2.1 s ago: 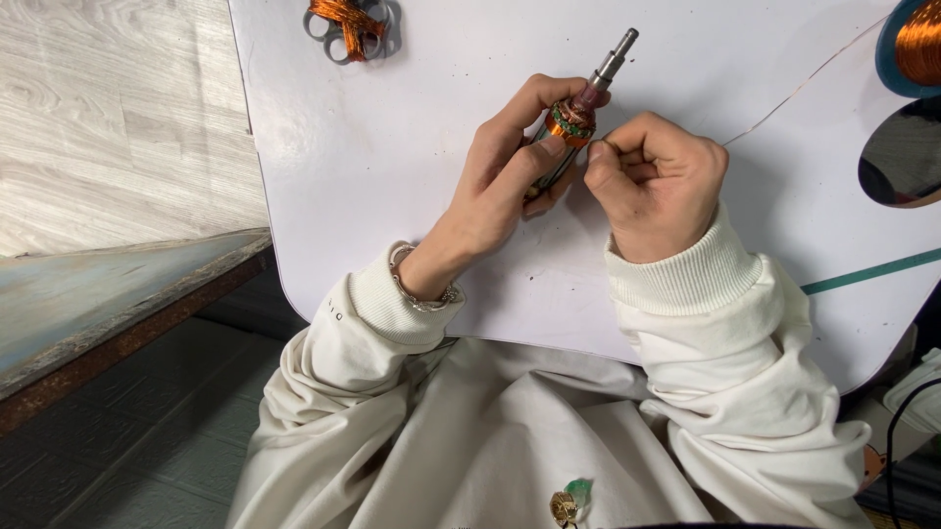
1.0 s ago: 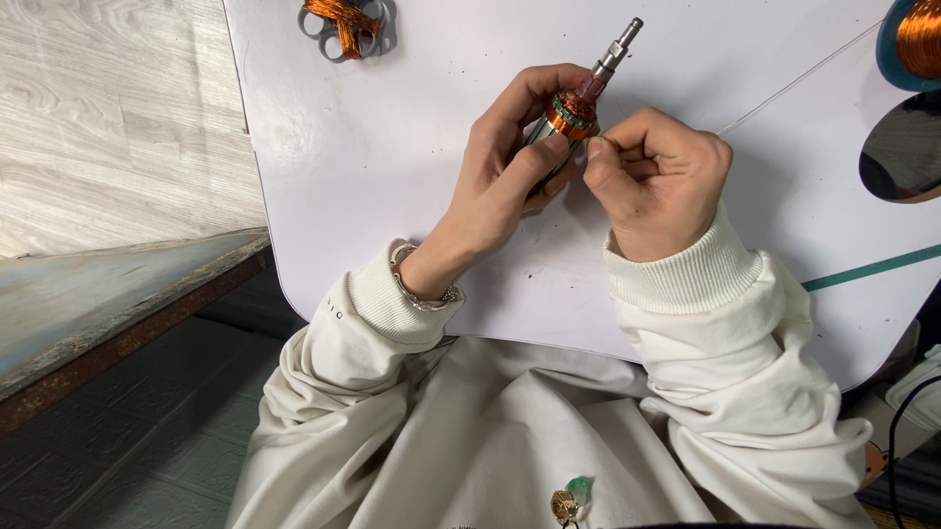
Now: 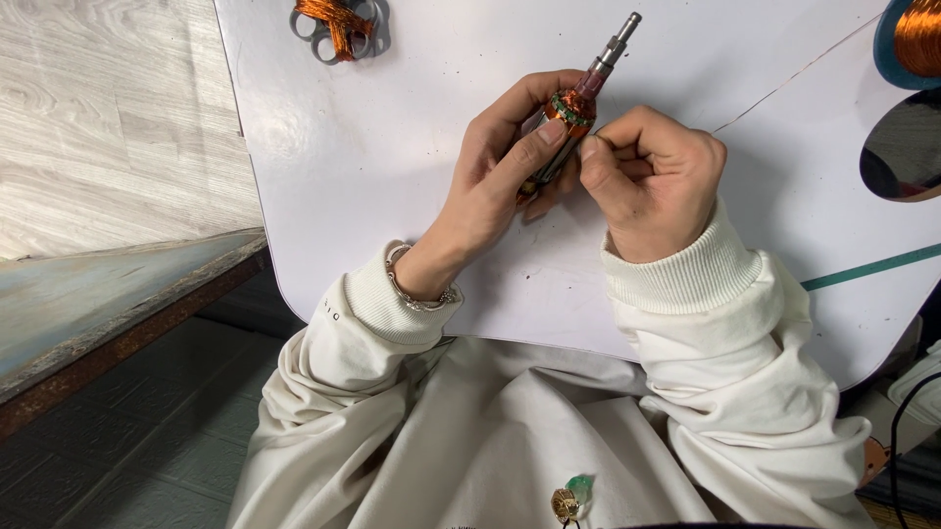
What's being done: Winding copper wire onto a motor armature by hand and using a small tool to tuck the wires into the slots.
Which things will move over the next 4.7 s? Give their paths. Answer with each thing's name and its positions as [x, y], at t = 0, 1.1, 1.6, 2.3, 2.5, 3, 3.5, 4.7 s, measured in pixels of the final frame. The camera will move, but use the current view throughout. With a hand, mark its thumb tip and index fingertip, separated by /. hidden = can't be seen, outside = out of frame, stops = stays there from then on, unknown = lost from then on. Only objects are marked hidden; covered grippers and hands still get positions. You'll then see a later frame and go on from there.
left hand: [562, 121]/[592, 87] [564, 130]/[587, 91] [556, 129]/[588, 91] [548, 138]/[588, 89] [547, 126]/[590, 70] [548, 145]/[584, 78] [547, 146]/[581, 88] [554, 150]/[577, 100]

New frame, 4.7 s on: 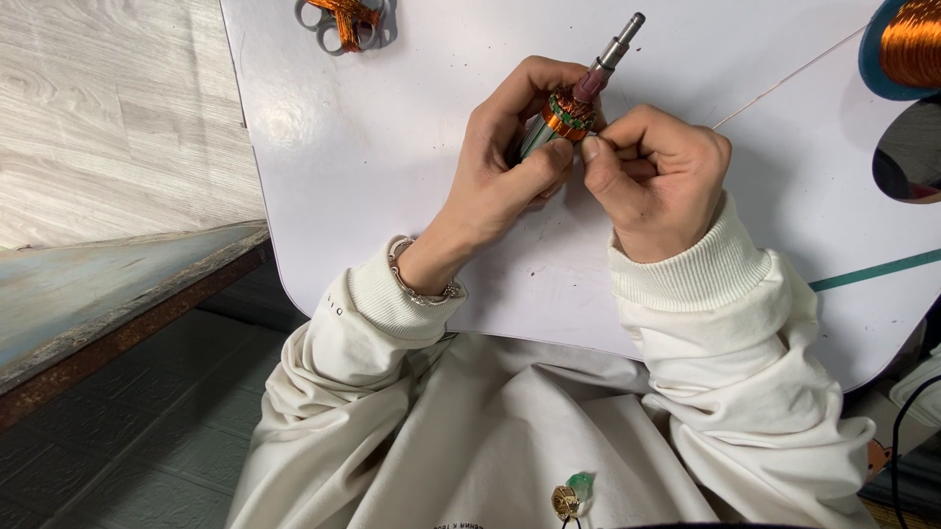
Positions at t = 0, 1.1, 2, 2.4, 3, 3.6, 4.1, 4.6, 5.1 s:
motor armature with copper windings: [566, 118] [564, 106] [545, 102] [543, 104] [540, 99] [544, 97] [559, 104] [551, 104] [569, 100]
thin copper wire strand: [731, 118] [746, 130] [632, 160] stops
left hand: [565, 145]/[591, 93] [576, 123]/[592, 61] [559, 107]/[581, 68] [554, 102]/[576, 68] [552, 102]/[575, 64] [554, 102]/[573, 56] [564, 106]/[587, 69] [560, 103]/[580, 67] [573, 101]/[586, 77]
right hand: [586, 139]/[606, 170] [587, 133]/[598, 153] outside outside outside outside outside outside [728, 359]/[789, 348]

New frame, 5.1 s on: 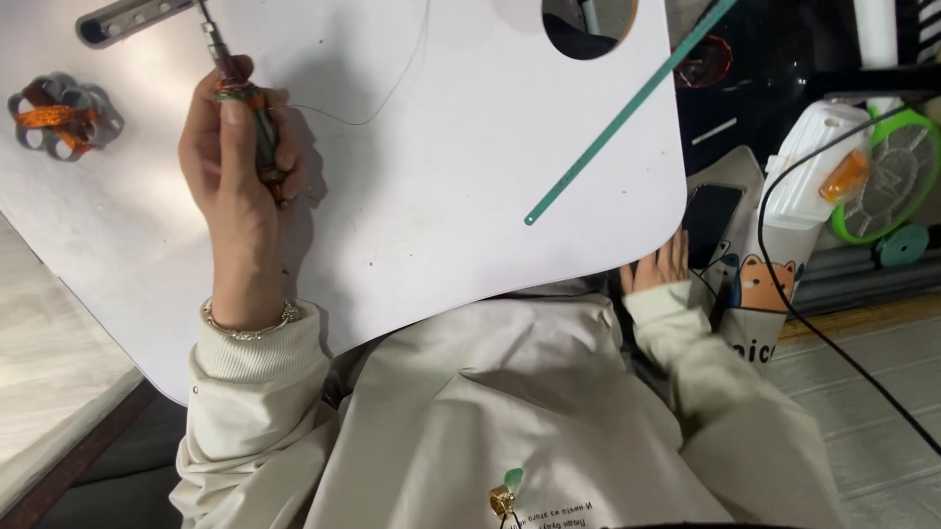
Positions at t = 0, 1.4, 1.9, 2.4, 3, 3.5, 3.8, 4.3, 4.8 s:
motor armature with copper windings: [243, 101] [250, 108] [224, 115] [254, 121] [276, 129] [291, 132] [288, 129] [274, 132] [280, 139]
thin copper wire strand: [363, 123] [363, 123] [363, 123] [409, 49] [409, 56] [431, 31] [417, 23] [432, 68] [432, 68]
door with rusty brown edge: [71, 448] [71, 448] [71, 448] [71, 448] [71, 448] [71, 448] [71, 448] [71, 448] [6, 501]
left hand: [232, 100]/[256, 79] [245, 105]/[259, 89] [228, 114]/[246, 87] [240, 126]/[277, 91] [283, 152]/[278, 102] [297, 148]/[288, 94] [297, 148]/[286, 95] [276, 152]/[292, 117] [282, 156]/[300, 125]
right hand: [621, 257]/[655, 222] [538, 340]/[519, 319] [306, 129]/[279, 67] [300, 125]/[326, 144] [316, 139]/[332, 145] [332, 135]/[369, 147] [320, 112]/[343, 115] outside outside

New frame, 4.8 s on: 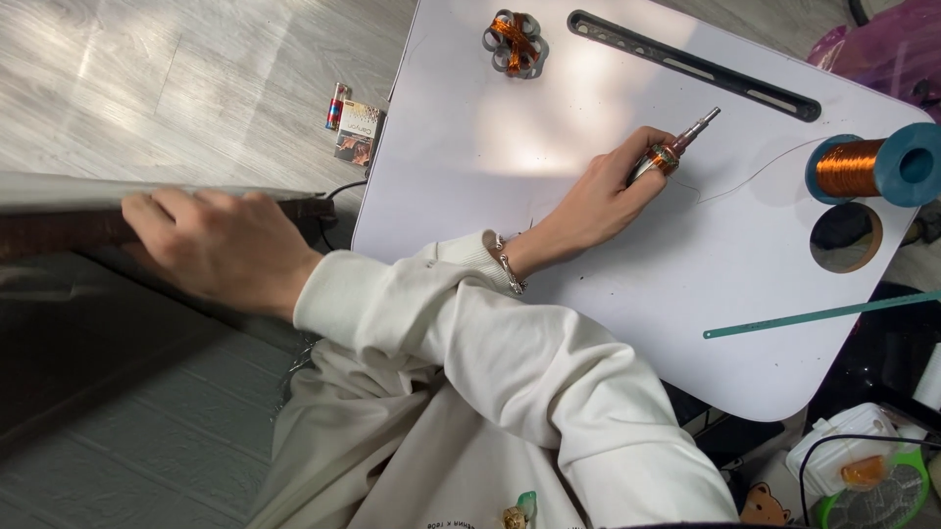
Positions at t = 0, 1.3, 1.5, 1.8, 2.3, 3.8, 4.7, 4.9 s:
motor armature with copper windings: [660, 159] [665, 176] [669, 183] [661, 179] [668, 188] [680, 185] stops
thin copper wire strand: [731, 190] [731, 190] [731, 190] [731, 190] [759, 202] [750, 198] stops
door with rusty brown edge: [147, 220] [201, 167] stops
left hand: [659, 169]/[676, 161] [640, 191]/[657, 174] [664, 196]/[686, 176] [656, 190]/[680, 165] [661, 197]/[687, 174] [665, 185]/[694, 181] [673, 183]/[697, 167] [666, 193]/[692, 176]
right hand: [150, 211]/[166, 226] [434, 216]/[431, 191] [768, 144]/[762, 129] [687, 202]/[688, 194] [683, 199]/[683, 218] [682, 208]/[688, 230] stops

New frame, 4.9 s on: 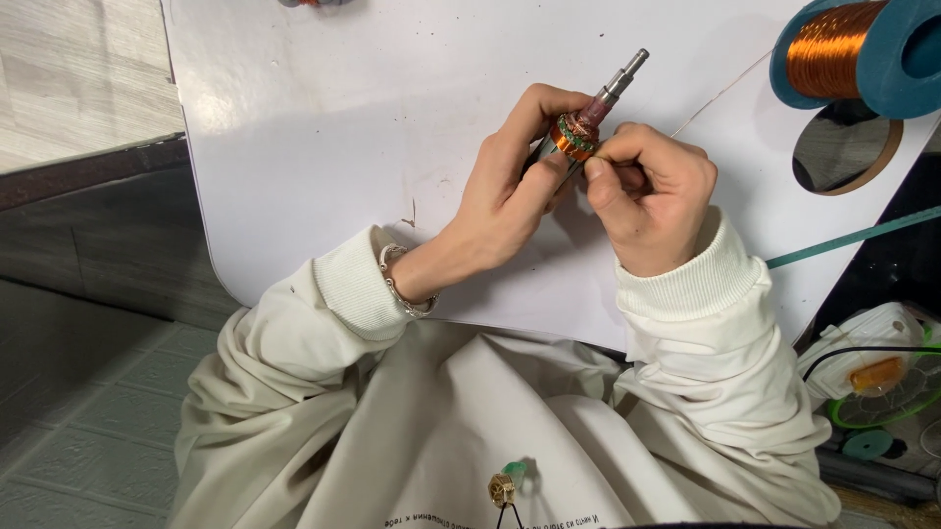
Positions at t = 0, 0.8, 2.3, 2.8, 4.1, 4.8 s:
thin copper wire strand: [691, 118] [688, 121] [683, 133] [688, 127] [688, 125] [679, 135]
left hand: [555, 156]/[591, 120] [570, 161]/[590, 127] [557, 168]/[591, 134] [555, 167]/[596, 125] [568, 137]/[613, 102] [571, 163]/[598, 132]

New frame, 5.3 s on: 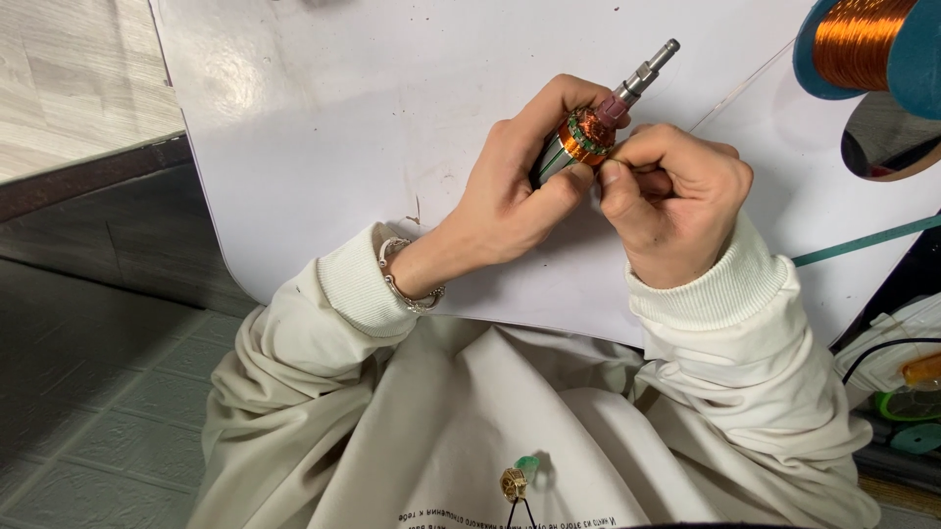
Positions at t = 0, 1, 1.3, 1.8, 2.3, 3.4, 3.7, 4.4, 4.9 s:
thin copper wire strand: [707, 116] [717, 110] [718, 111] [718, 113] [711, 116] [725, 108] [721, 110] stops
left hand: [579, 166]/[612, 124] [580, 151]/[612, 114] [576, 144]/[607, 111] [556, 151]/[609, 115] [590, 162]/[610, 128] [568, 149]/[618, 86] [570, 149]/[611, 101] [568, 143]/[619, 106] [574, 137]/[609, 108]

